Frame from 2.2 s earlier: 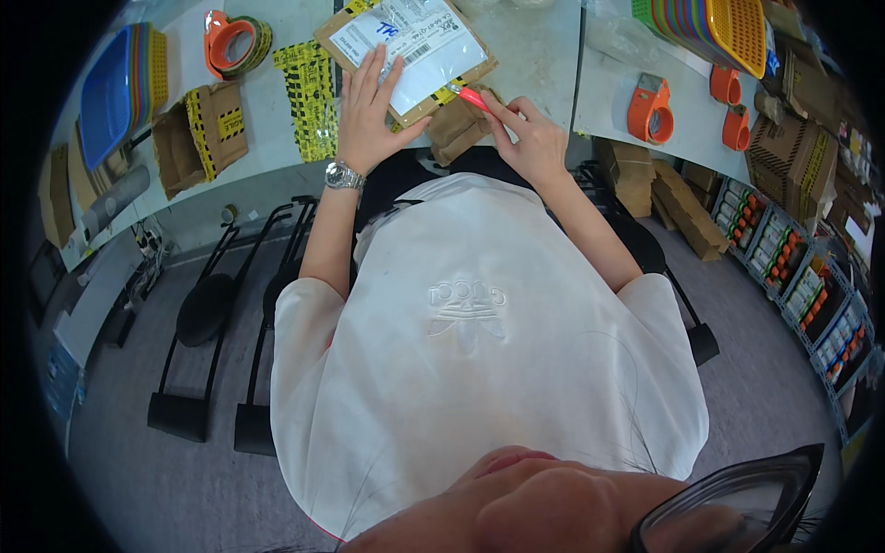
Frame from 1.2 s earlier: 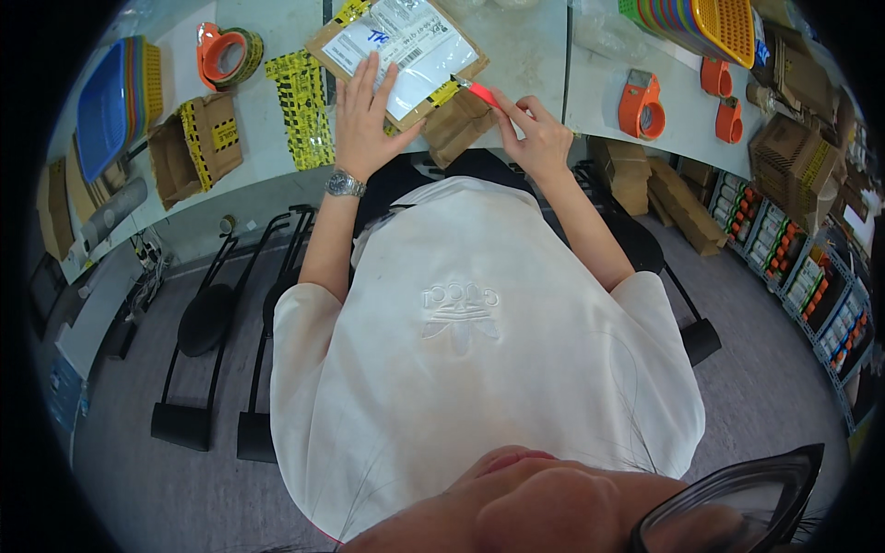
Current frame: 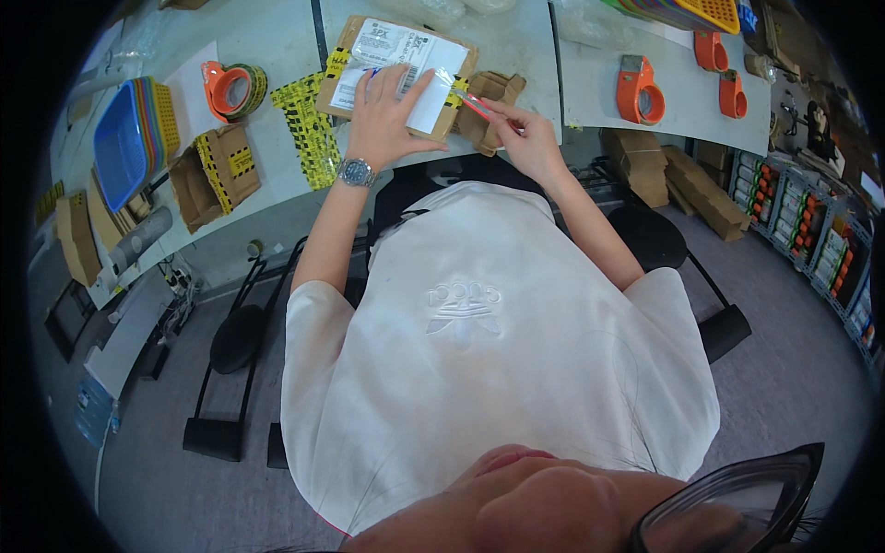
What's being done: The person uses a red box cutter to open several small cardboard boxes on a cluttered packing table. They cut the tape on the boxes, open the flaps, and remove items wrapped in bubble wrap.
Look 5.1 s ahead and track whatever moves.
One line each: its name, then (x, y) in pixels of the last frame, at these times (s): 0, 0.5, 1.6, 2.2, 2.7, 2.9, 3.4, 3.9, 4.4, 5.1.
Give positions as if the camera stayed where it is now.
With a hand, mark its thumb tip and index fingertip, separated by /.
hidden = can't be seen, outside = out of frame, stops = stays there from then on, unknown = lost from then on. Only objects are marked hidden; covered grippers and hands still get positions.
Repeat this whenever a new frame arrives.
red box cutter: (478, 106) (477, 107) (485, 105) (488, 107) (482, 109) (478, 101) (483, 95) (529, 67) (490, 24) (476, 54)
left hand: (447, 150)/(434, 71) (468, 138)/(439, 64) (360, 113)/(329, 94) (355, 112)/(326, 93) (362, 112)/(323, 89) (418, 124)/(389, 65) unknown
right hand: (491, 117)/(482, 103) (489, 118)/(482, 106) (496, 117)/(488, 102) (497, 117)/(491, 98) (492, 114)/(485, 102) (491, 109)/(484, 100) (492, 91)/(476, 88) (532, 78)/(525, 70) (480, 40)/(477, 41) (465, 77)/(458, 68)

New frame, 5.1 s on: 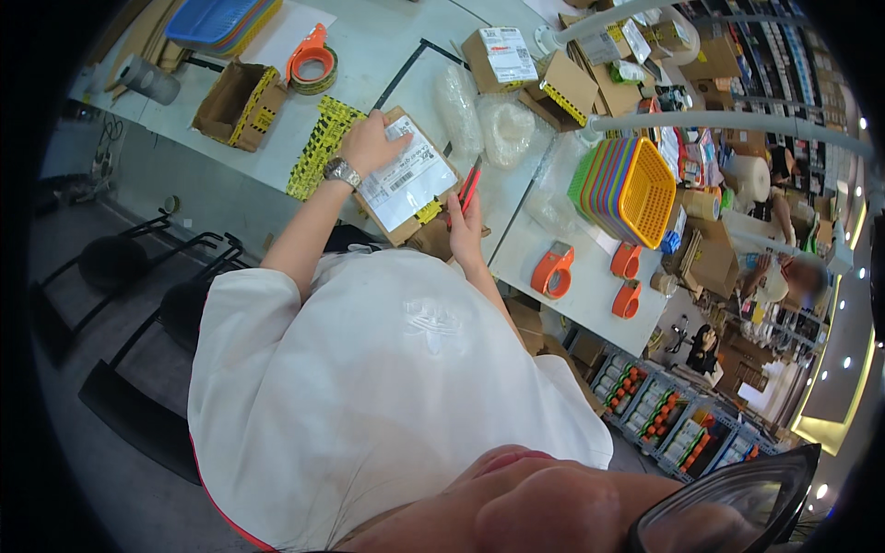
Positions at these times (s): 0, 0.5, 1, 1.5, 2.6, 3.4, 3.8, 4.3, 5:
red box cutter: (470, 185) (471, 183) (473, 185) (465, 202) (483, 167) (476, 170) (482, 183) (489, 179) (482, 185)
left hand: (406, 137)/(381, 126) (405, 141)/(374, 124) (387, 139)/(374, 132) (396, 178)/(399, 159) (448, 166)/(446, 158) stops
right hand: (452, 195)/(451, 187) (452, 191)/(450, 188) (452, 194)/(453, 185) (444, 207)/(452, 188) (491, 171)/(484, 166) (486, 173)/(481, 170) (491, 182)/(485, 180) (500, 179)/(495, 177) (492, 179)/(486, 178)

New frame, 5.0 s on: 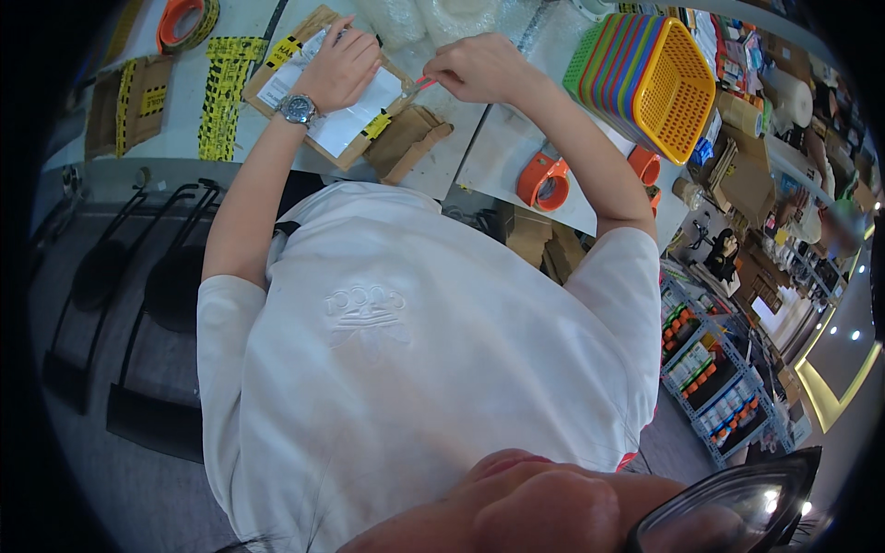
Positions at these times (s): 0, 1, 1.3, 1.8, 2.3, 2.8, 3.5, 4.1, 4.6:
red box cutter: (427, 82) (425, 93) (426, 97) (407, 117) (398, 130) (382, 144) (380, 141) (365, 154) (353, 167)
left hand: (374, 64)/(374, 54) (399, 83)/(397, 76) (396, 84)/(397, 76) (398, 81)/(398, 71) (399, 79)/(400, 69) (373, 111)/(388, 110) (366, 115)/(371, 110) stops
right hand: (440, 71)/(433, 71) (435, 103)/(434, 98) (434, 105)/(431, 99) (414, 123)/(413, 116) (402, 137)/(400, 133) (389, 149)/(388, 144) (387, 151)/(387, 147) (374, 167)/(373, 164) (362, 178)/(359, 177)

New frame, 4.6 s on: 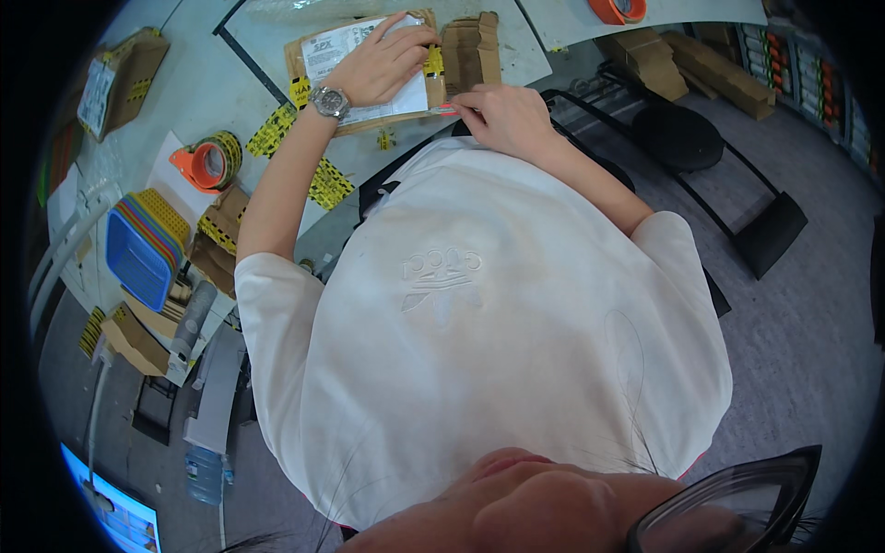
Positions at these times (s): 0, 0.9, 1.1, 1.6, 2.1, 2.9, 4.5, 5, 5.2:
red box cutter: (449, 109) outside (795, 324) (764, 379) (798, 461) (461, 53) (413, 73) (417, 37) (408, 75)
flat cardboard box with yellow tape stripe: (364, 73) (355, 83) (357, 87) (365, 90) (344, 107) (344, 107) (331, 76) (317, 73) (316, 75)
white shipping label with blue writing: (365, 71) (348, 82) (349, 87) (357, 89) (338, 109) (338, 109) (326, 74) stops
left hand: (416, 64)/(420, 56) (311, 89)/(271, 85) (310, 67)/(286, 52) (318, 92)/(297, 69) outside outside (328, 83)/(263, 57) (317, 44)/outside (311, 56)/(309, 17)
right hand: (464, 110)/(462, 112) outside unknown

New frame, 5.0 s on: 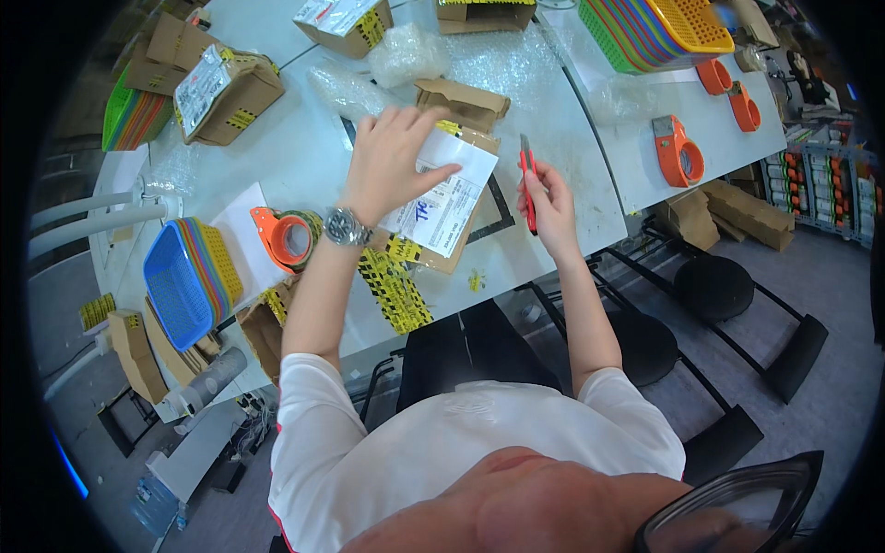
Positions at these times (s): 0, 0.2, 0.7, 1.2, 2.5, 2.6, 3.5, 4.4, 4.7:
red box cutter: (528, 185) (515, 222) (479, 255) (504, 216) (523, 229) (522, 230) (510, 255) (521, 170) (530, 180)
flat cardboard box with yellow tape stripe: (433, 194) (429, 195) (424, 194) (416, 200) (425, 222) (424, 221) (428, 217) stops
white shipping label with blue writing: (434, 191) (433, 195) (417, 199) (413, 200) (431, 225) (431, 225) (432, 220) (392, 123) (410, 154)
left hand: (446, 165)/(437, 106) (434, 174)/(443, 133) (400, 172)/(400, 127) (431, 260)/(364, 238) (491, 217)/(483, 213) (489, 218)/(482, 214) (489, 208)/(479, 203) (302, 93)/(312, 99) (318, 128)/(328, 128)
right hand: (526, 173)/(519, 164) (514, 220)/(510, 205) (487, 263)/(479, 245) (505, 226)/(494, 210) (530, 240)/(526, 223) (527, 240)/(524, 224) (514, 261)/(508, 247) (530, 179)/(529, 162) (532, 156)/(520, 144)

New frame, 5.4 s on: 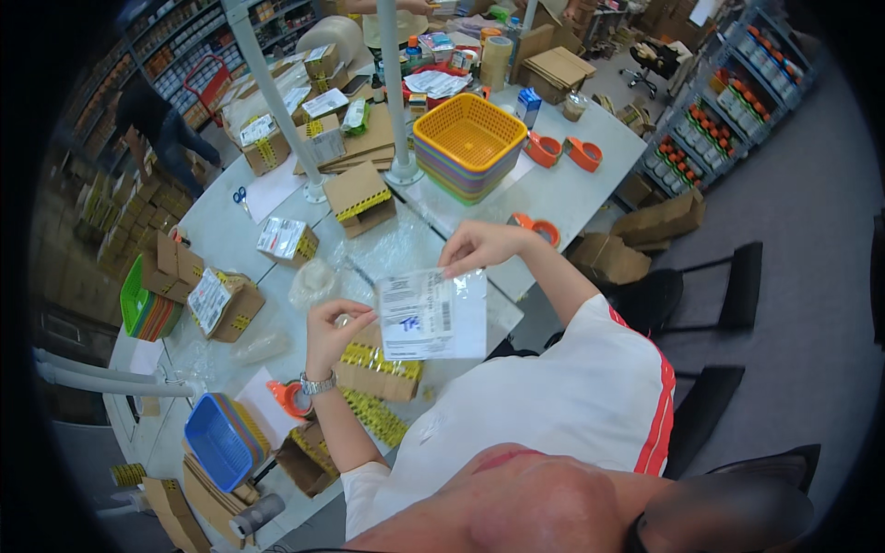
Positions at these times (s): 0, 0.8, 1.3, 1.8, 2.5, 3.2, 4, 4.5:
red box cutter: (435, 313) (435, 313) (435, 313) (435, 313) (438, 300) (458, 293) (461, 288) (438, 278)
flat cardboard box with yellow tape stripe: (379, 362) (379, 362) (369, 359) (332, 383) (330, 374) stops
white shipping label with blue writing: (431, 314) (428, 80) (428, 82) hidden hidden hidden hidden hidden
small cardboard box with red-marked label: (288, 242) (288, 242) (288, 242) (288, 242) (288, 242) (275, 207) (444, 324) (414, 309)
left hand: (366, 313)/(362, 310) (393, 350)/(384, 355) (386, 367)/(365, 393) (344, 410)/(313, 418) (251, 283)/(233, 278) (260, 222)/(259, 226) (456, 339)/(413, 325) (447, 338)/(419, 306)
right hand: (451, 269)/(446, 268) (445, 67)/(443, 77) (450, 253)/(437, 249) (384, 366)/(367, 337) (446, 304)/(445, 298) (468, 292)/(461, 288) (463, 273)/(457, 278) (438, 268)/(434, 271)

